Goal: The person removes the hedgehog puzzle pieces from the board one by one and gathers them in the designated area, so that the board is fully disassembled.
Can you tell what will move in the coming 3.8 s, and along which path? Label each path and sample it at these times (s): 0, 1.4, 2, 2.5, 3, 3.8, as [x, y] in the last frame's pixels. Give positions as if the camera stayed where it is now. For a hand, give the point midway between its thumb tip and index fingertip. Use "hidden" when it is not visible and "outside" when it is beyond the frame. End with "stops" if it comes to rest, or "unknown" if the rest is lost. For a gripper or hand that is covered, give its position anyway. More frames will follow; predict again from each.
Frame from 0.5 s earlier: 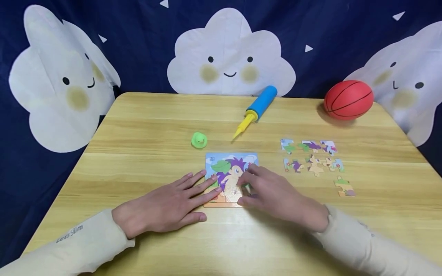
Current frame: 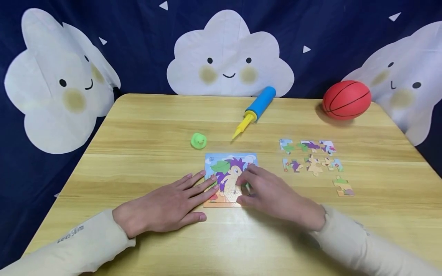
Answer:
tan hedgehog-body puzzle piece: [233, 193] [310, 180] [320, 189] stops
right hand: [237, 196] [315, 177] [323, 183] [323, 185] [324, 185] [303, 182]

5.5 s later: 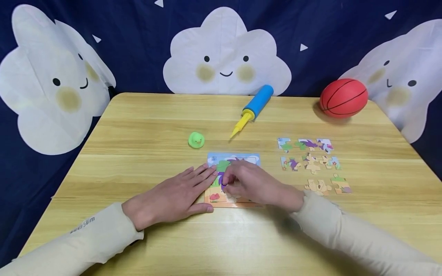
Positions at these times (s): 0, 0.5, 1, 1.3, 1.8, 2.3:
orange and green corner puzzle piece with red patch: [218, 194] [236, 185] [285, 177] [292, 184] [292, 188] hidden
right hand: [222, 189] [245, 180] [291, 176] [298, 183] [299, 185] unknown

